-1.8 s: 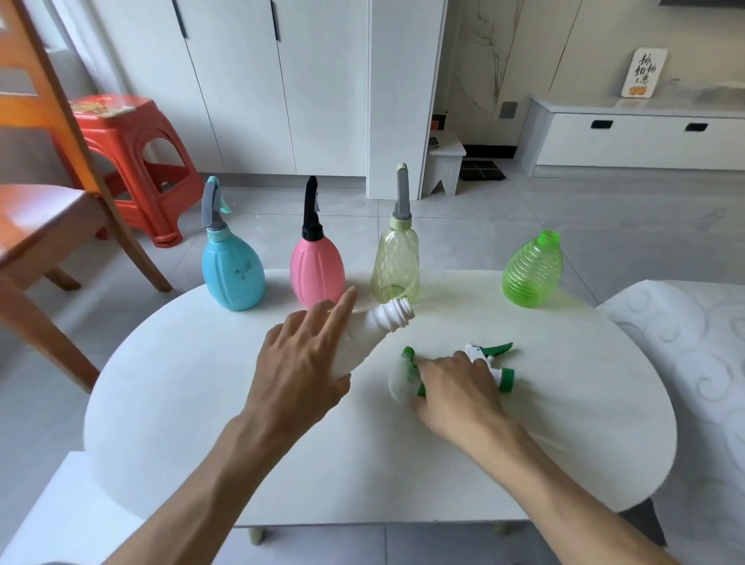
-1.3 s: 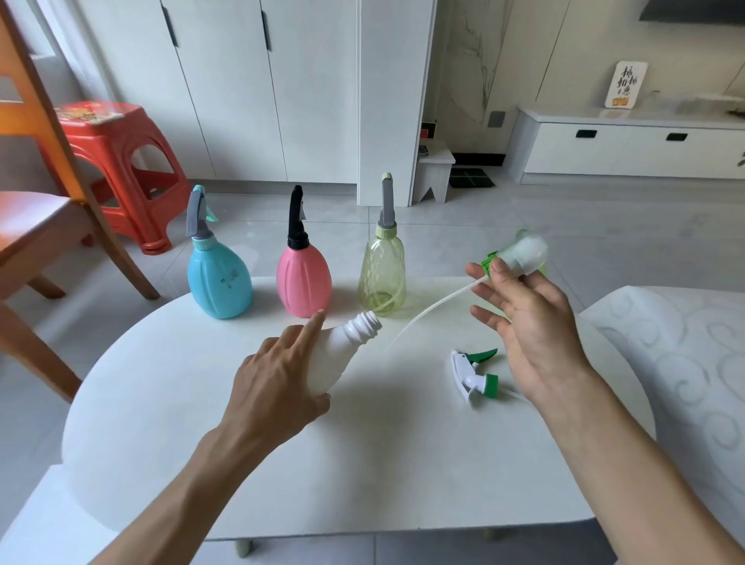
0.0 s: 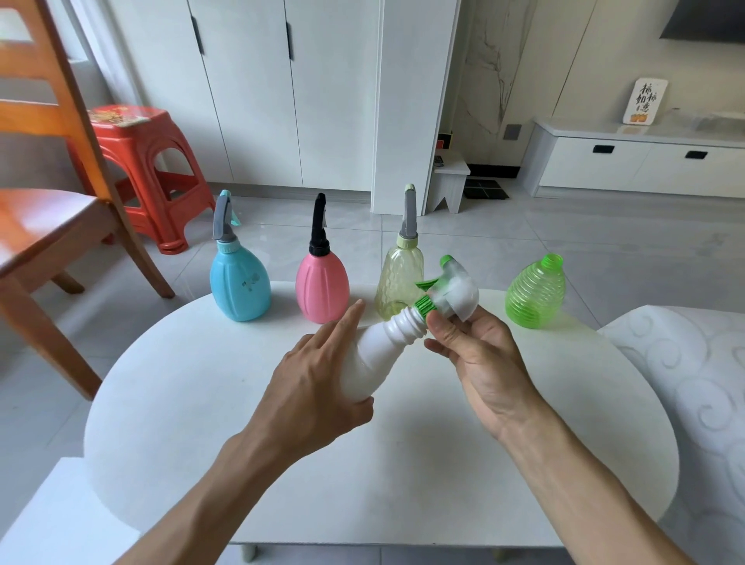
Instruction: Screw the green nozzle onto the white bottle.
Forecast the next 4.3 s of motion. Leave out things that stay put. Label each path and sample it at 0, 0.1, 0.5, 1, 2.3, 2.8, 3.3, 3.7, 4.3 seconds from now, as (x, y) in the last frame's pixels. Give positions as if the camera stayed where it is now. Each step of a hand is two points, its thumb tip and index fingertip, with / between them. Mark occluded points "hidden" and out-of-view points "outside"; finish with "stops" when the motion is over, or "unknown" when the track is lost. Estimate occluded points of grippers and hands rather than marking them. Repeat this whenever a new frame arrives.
white plastic bottle: (370, 356) (371, 356) (369, 356) (362, 355) (360, 369) (366, 366) (370, 367) (368, 358) (379, 356)
green and translucent spray nozzle: (452, 291) (455, 293) (462, 297) (454, 307) (456, 340) (459, 323) (463, 330) (457, 315) (452, 288)
left hand: (369, 407)/(363, 305) (368, 407)/(362, 304) (360, 402)/(361, 304) (346, 402)/(357, 307) (338, 411)/(363, 319) (341, 407)/(365, 316) (344, 406)/(366, 317) (351, 401)/(364, 311) (373, 402)/(364, 313)
right hand: (427, 319)/(421, 301) (425, 322)/(425, 300) (433, 311)/(427, 293) (427, 332)/(430, 314) (427, 372)/(427, 316) (425, 335)/(439, 298) (430, 328)/(449, 287) (431, 341)/(446, 282) (429, 313)/(434, 266)

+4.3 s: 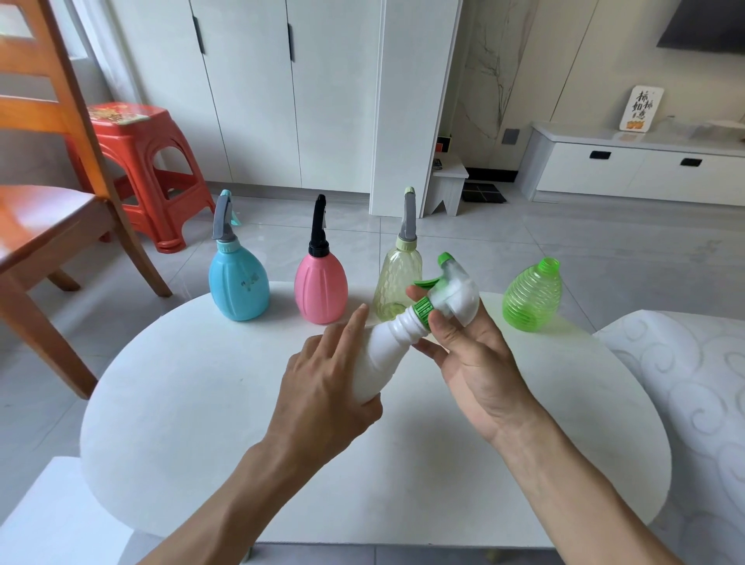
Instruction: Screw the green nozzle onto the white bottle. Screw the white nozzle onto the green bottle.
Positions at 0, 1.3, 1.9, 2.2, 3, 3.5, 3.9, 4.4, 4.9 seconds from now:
white plastic bottle: (377, 356) (400, 368) (423, 348) (490, 284) (473, 289) (480, 289) stops
green and translucent spray nozzle: (451, 290) (444, 280) (462, 267) (515, 210) (493, 222) stops
green ribbed bottle: (532, 296) (532, 296) (532, 296) (532, 296) (532, 296) (532, 296) (548, 288) (499, 359) (407, 379)
left hand: (371, 402)/(363, 314) (422, 418)/(383, 314) (441, 395)/(391, 298) (414, 372)/(392, 300) (405, 376)/(391, 310) (403, 376)/(390, 310) (405, 384)/(395, 317) (467, 427)/(424, 309) (403, 419)/(394, 322)
right hand: (428, 314)/(433, 268) (422, 309)/(414, 295) (430, 301)/(434, 294) (487, 245)/(496, 246) (466, 266)/(483, 261) (488, 269)/(509, 249) (545, 270)/(547, 256) (478, 311)/(489, 307) (465, 358)/(466, 350)

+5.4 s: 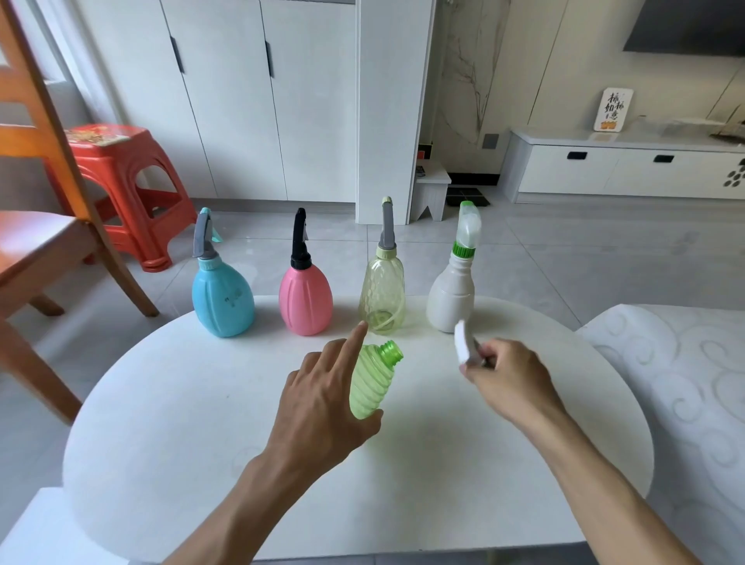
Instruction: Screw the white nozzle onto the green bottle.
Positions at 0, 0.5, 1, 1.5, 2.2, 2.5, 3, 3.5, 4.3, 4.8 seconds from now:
green ribbed bottle: (370, 379) (382, 379) (385, 377) (372, 380) (388, 391) (378, 392) (370, 395) (374, 389) (346, 392) (322, 406)
white spray nozzle with green trigger: (468, 347) (547, 283) (429, 308) (424, 304) (429, 309) (429, 312) (431, 317) (428, 316) (411, 332) (417, 372)
left hand: (383, 419)/(362, 324) (387, 420)/(366, 328) (398, 421)/(366, 308) (401, 425)/(363, 303) (404, 438)/(380, 318) (401, 437)/(376, 318) (400, 436)/(377, 318) (399, 434)/(370, 316) (362, 430)/(360, 317) (353, 445)/(350, 316)
right hand: (466, 355)/(478, 374) (529, 293)/(519, 286) (423, 330)/(410, 308) (419, 336)/(404, 317) (425, 334)/(404, 326) (421, 338)/(403, 322) (424, 342)/(403, 323) (410, 349)/(404, 340) (400, 374)/(396, 317) (395, 387)/(386, 352)

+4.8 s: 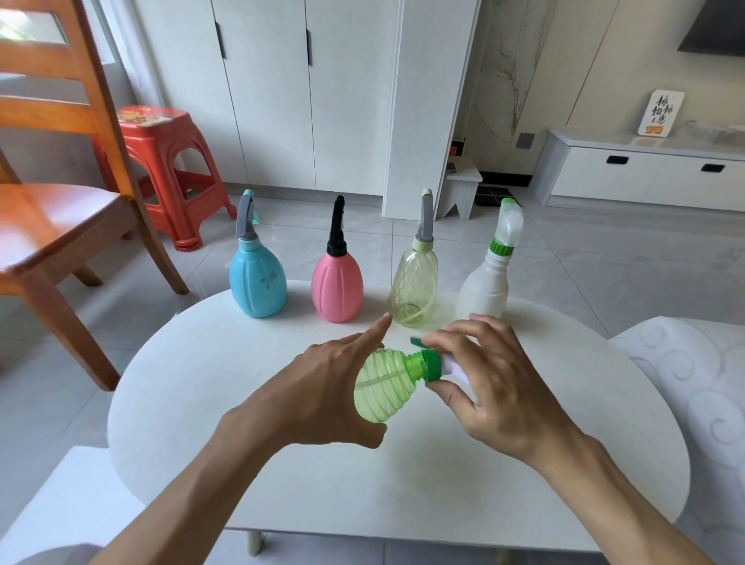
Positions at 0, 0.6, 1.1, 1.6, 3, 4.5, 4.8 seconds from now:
green ribbed bottle: (383, 383) (386, 393) (391, 389) (393, 391) (407, 433) (428, 369) (430, 366)
white spray nozzle with green trigger: (451, 366) (464, 378) (470, 383) (466, 384) (458, 308) (490, 295) (480, 292)
left hand: (387, 430)/(390, 304) (385, 433)/(408, 312) (387, 428)/(409, 312) (390, 432)/(414, 316) (420, 442)/(461, 367) (446, 418)/(409, 301) (449, 418)/(404, 304)
right hand: (430, 377)/(424, 342) (430, 403)/(433, 371) (429, 383)/(435, 340) (428, 379)/(433, 342) (452, 343)/(433, 304) (470, 322)/(450, 320) (455, 319)/(441, 321)

